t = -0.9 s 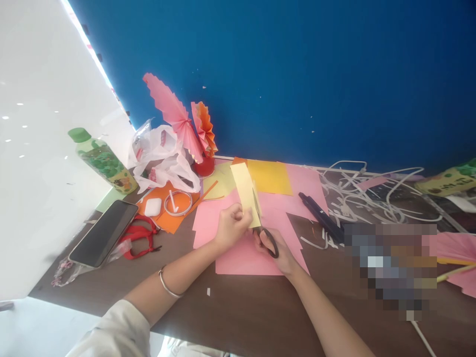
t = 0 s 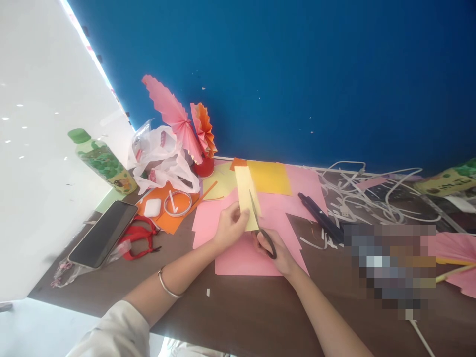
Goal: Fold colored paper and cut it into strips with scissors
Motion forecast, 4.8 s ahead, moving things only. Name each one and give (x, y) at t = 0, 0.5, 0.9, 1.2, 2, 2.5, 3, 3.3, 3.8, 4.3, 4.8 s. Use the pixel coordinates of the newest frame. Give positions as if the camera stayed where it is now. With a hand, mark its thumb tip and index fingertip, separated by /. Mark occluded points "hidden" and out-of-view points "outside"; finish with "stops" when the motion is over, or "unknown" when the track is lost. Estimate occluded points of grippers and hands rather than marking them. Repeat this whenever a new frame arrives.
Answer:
pale yellow folded paper: (246, 197) (246, 201) (246, 201) (246, 201) (245, 200) (243, 200) (238, 194) (230, 190) (246, 201) (253, 196) (237, 188)
black-handled scissors: (260, 230) (264, 233) (263, 234) (262, 233) (261, 231) (259, 230) (262, 232) (285, 225) (278, 217) (275, 216) (261, 227)
left hand: (250, 208)/(248, 215) (248, 207)/(240, 219) (247, 208)/(238, 220) (247, 208)/(238, 220) (247, 206)/(238, 217) (246, 207)/(237, 217) (242, 202)/(234, 214) (235, 195)/(235, 205) (247, 206)/(244, 216) (245, 203)/(242, 214) (235, 197)/(231, 202)
right hand: (257, 230)/(263, 246) (260, 232)/(260, 247) (259, 231)/(259, 247) (259, 231)/(262, 246) (258, 230)/(264, 245) (256, 229)/(265, 245) (254, 240)/(268, 246) (273, 229)/(283, 233) (253, 220)/(264, 219) (256, 217)/(264, 218) (258, 232)/(266, 255)

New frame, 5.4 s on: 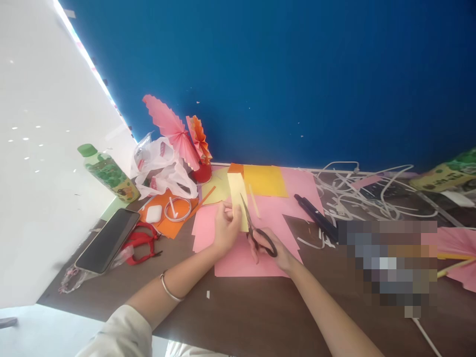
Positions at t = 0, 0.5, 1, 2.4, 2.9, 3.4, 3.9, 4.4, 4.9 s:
pale yellow folded paper: (238, 201) (243, 204) (243, 204) (241, 203) (244, 206) (243, 205) (247, 208) (246, 208) (248, 210)
left hand: (240, 204)/(233, 211) (248, 211)/(238, 220) (247, 211)/(237, 220) (245, 210)/(235, 221) (247, 213)/(236, 222) (248, 213)/(236, 222) (250, 215)/(240, 224) stops

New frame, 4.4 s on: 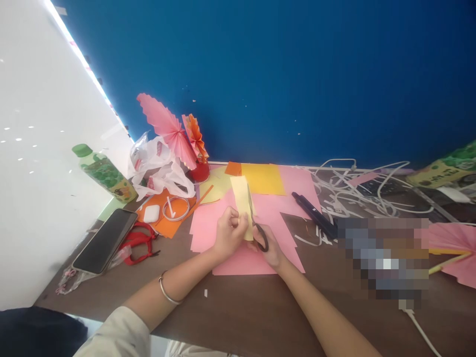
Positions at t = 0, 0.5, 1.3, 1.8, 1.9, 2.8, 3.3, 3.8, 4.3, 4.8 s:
pale yellow folded paper: (242, 206) (245, 209) (249, 211) (252, 214) (252, 214) (253, 216) (254, 217) (255, 219) stops
black-handled scissors: (254, 224) (256, 224) (258, 222) (261, 221) (261, 221) (262, 219) (263, 218) (264, 217) stops
left hand: (246, 214)/(235, 223) (248, 216)/(237, 224) (250, 218)/(239, 227) (253, 221)/(242, 230) (253, 221)/(241, 229) (254, 224)/(243, 231) (254, 225)/(244, 231) (255, 227)/(245, 233) stops
right hand: (252, 224)/(251, 238) (253, 223)/(253, 239) (256, 221)/(254, 240) (258, 220)/(246, 229) (259, 220)/(245, 228) (259, 219)/(260, 235) (259, 218)/(259, 233) (261, 217)/(259, 233) (262, 217)/(261, 233) (265, 216)/(263, 232)

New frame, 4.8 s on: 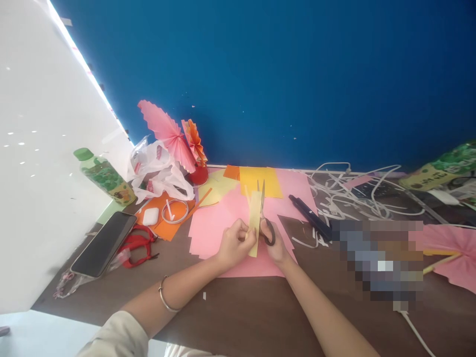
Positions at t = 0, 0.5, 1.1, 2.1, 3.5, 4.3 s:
pale yellow folded paper: (254, 223) (255, 224) (256, 225) (251, 219) (241, 222) (241, 222)
black-handled scissors: (263, 216) (263, 215) (265, 215) (276, 207) (281, 198) (280, 184)
left hand: (254, 230)/(245, 236) (254, 231)/(246, 237) (255, 232)/(246, 238) (251, 226)/(240, 232) (231, 215)/(237, 209) (239, 228)/(246, 230)
right hand: (262, 219)/(261, 234) (262, 218)/(260, 232) (264, 217)/(264, 232) (274, 209)/(267, 225) (286, 206)/(289, 203) (234, 201)/(229, 200)

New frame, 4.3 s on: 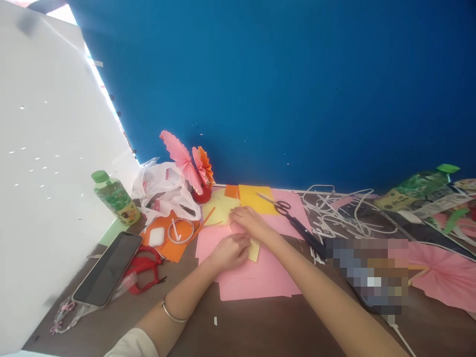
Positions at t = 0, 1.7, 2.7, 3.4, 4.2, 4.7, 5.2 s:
pale yellow folded paper: (254, 248) (254, 248) (254, 248) (254, 248) (254, 248) (310, 214) (304, 228)
white tape roll: (181, 230) (181, 230) (182, 230) (235, 245) (244, 243) (238, 242) (236, 241)
left hand: (244, 248)/(251, 250) (240, 245)/(246, 243) (183, 237)/(181, 242) (233, 263)/(241, 262) (246, 256)/(250, 255) (248, 256)/(244, 260) (246, 252)/(241, 235)
right hand: (237, 220)/(232, 219) (295, 210)/(305, 199) (253, 251)/(248, 245) (251, 254)/(248, 247) (283, 234)/(278, 226) (315, 209)/(305, 207) (297, 228)/(305, 229)

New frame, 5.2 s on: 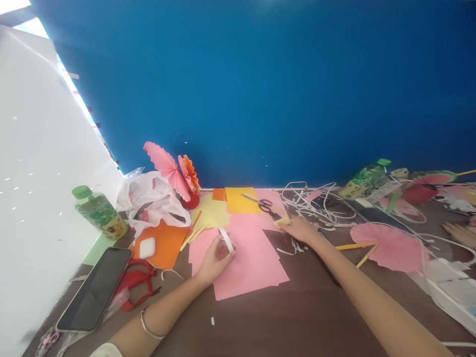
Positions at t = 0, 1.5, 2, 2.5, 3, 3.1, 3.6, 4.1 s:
pale yellow folded paper: (283, 222) (284, 209) stops
white tape roll: (226, 241) (220, 238) (226, 240) (231, 240) (225, 244) (227, 243) (217, 232) hidden
black glue pen: (289, 228) (235, 240) (251, 241) (248, 242) (244, 248) (244, 248) (251, 239) (255, 231)
left hand: (235, 251)/(230, 235) (233, 253)/(216, 224) (234, 259)/(226, 228) (223, 240)/(218, 223) (226, 242)/(223, 227) (225, 242)/(224, 227) (218, 234)/(214, 220) unknown
right hand: (278, 222)/(285, 223) (236, 241)/(236, 235) (235, 249)/(242, 243) (234, 251)/(241, 245) (231, 255)/(236, 249) (232, 256)/(236, 249) (246, 242)/(249, 234) (257, 240)/(251, 229)

